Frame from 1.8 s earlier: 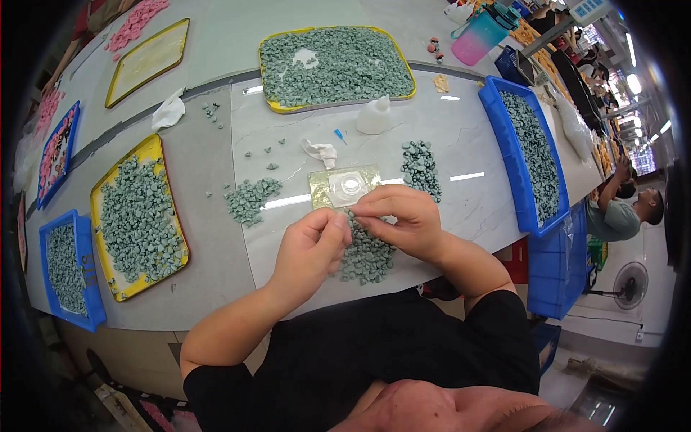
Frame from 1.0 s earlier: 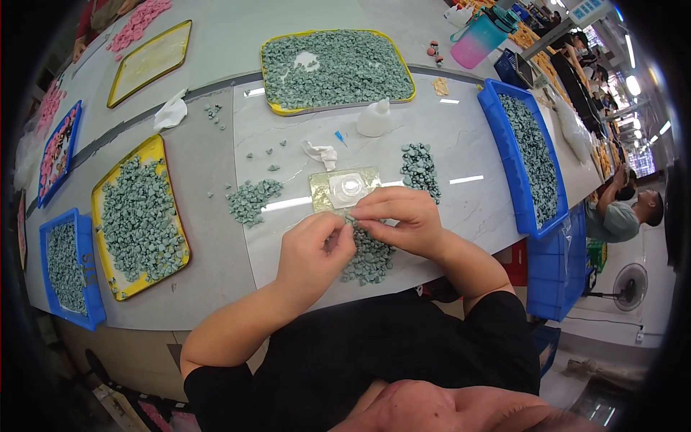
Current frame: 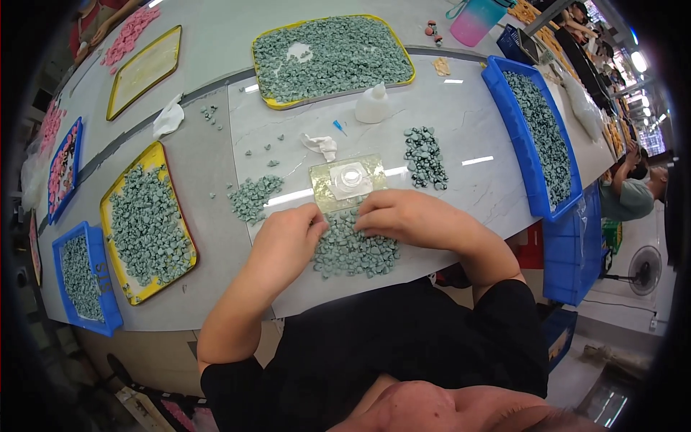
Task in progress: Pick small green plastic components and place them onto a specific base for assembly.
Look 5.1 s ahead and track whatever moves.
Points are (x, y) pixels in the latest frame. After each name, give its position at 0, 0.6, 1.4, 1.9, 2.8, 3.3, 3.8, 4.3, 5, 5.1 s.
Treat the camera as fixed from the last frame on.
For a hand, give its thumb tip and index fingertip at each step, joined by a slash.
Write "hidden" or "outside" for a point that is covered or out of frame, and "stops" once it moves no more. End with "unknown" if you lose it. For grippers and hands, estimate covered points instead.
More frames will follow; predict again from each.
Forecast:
left hand: (325, 227)/(317, 221) (361, 239)/(359, 220) (348, 228)/(343, 214) (330, 220)/(326, 213) (361, 250)/(362, 239) (347, 212)/(353, 203) (342, 202)/(354, 207) (343, 217)/(357, 230) (306, 186)/(315, 180) (309, 189)/(320, 183)
right hand: (375, 241)/(361, 229) (376, 228)/(372, 213) (391, 213)/(379, 201) (396, 212)/(384, 204) (410, 228)/(400, 219) (434, 193)/(428, 186) (414, 197)/(402, 187) (370, 229)/(361, 222) (374, 229)/(358, 223) (366, 240)/(349, 233)

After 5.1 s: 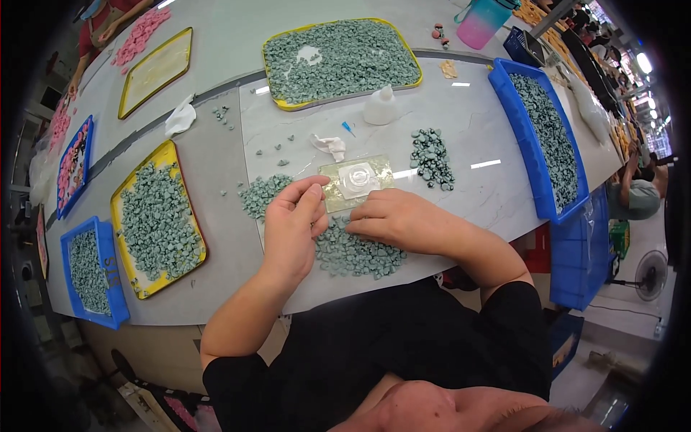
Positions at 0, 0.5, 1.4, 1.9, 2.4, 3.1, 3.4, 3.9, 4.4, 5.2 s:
small green plastic component: hidden hidden hidden (360, 196) (345, 196) (364, 173) (362, 174) (364, 175) (351, 198) (342, 206)
left hand: (316, 186)/(326, 181) (318, 191)/(328, 185) (317, 195)/(327, 191) (331, 201)/(345, 200) (337, 198)/(345, 195) (329, 193)/(337, 194) (337, 199)/(348, 194) (335, 198)/(340, 199) (332, 195)/(337, 218) (332, 205)/(340, 220)
right hand: (371, 237)/(354, 229) (369, 235)/(359, 224) (363, 238)/(356, 229) (373, 201)/(362, 189) (361, 204)/(353, 193) (389, 190)/(373, 172) (388, 190)/(371, 173) (375, 181)/(374, 180) (364, 206)/(362, 198) (356, 213)/(348, 204)

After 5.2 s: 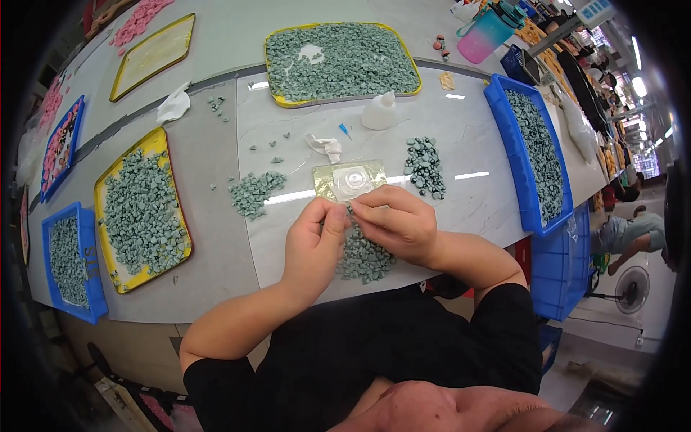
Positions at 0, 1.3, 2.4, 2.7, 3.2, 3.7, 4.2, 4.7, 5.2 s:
small green plastic component: hidden hidden (365, 189) (364, 179) (369, 175) (367, 188) (350, 204) (344, 207) (346, 208)
left hand: (339, 206)/(345, 222) (324, 193)/(338, 194) (345, 209)/(359, 212) (337, 203)/(347, 199) (334, 204)/(344, 197) (336, 198)/(340, 209) (338, 201)/(342, 214) (331, 206)/(331, 219) (338, 212)/(336, 222)
right hand: (361, 216)/(357, 207) (413, 158)/(415, 151) (382, 204)/(375, 189) (386, 195)/(374, 177) (379, 188)/(379, 178) (375, 197)/(377, 193) (365, 218)/(364, 205) (359, 220)/(355, 208) (356, 219)/(355, 211)

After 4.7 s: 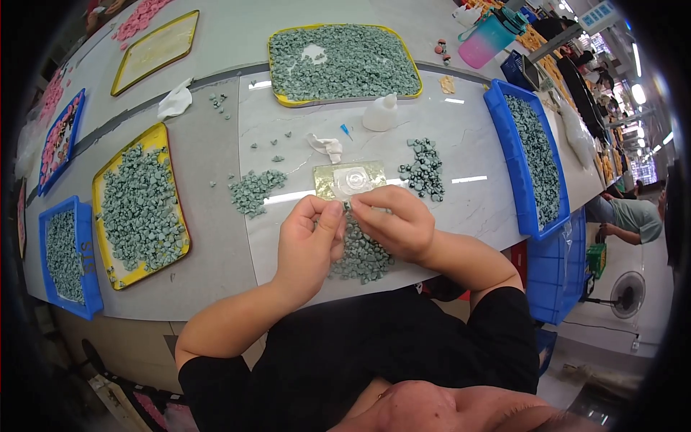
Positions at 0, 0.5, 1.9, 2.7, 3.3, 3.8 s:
small green plastic component: hidden hidden hidden (373, 183) (366, 214) (360, 214)
left hand: (334, 203)/(334, 216) (340, 209)/(338, 219) (357, 225)/(350, 231) (341, 201)/(353, 214) (359, 214)/(366, 223) (354, 216)/(358, 218)
right hand: (361, 218)/(358, 206) (358, 217)/(358, 209) (400, 167)/(388, 158) (393, 189)/(380, 176) (374, 225)/(374, 209) (372, 224)/(363, 212)

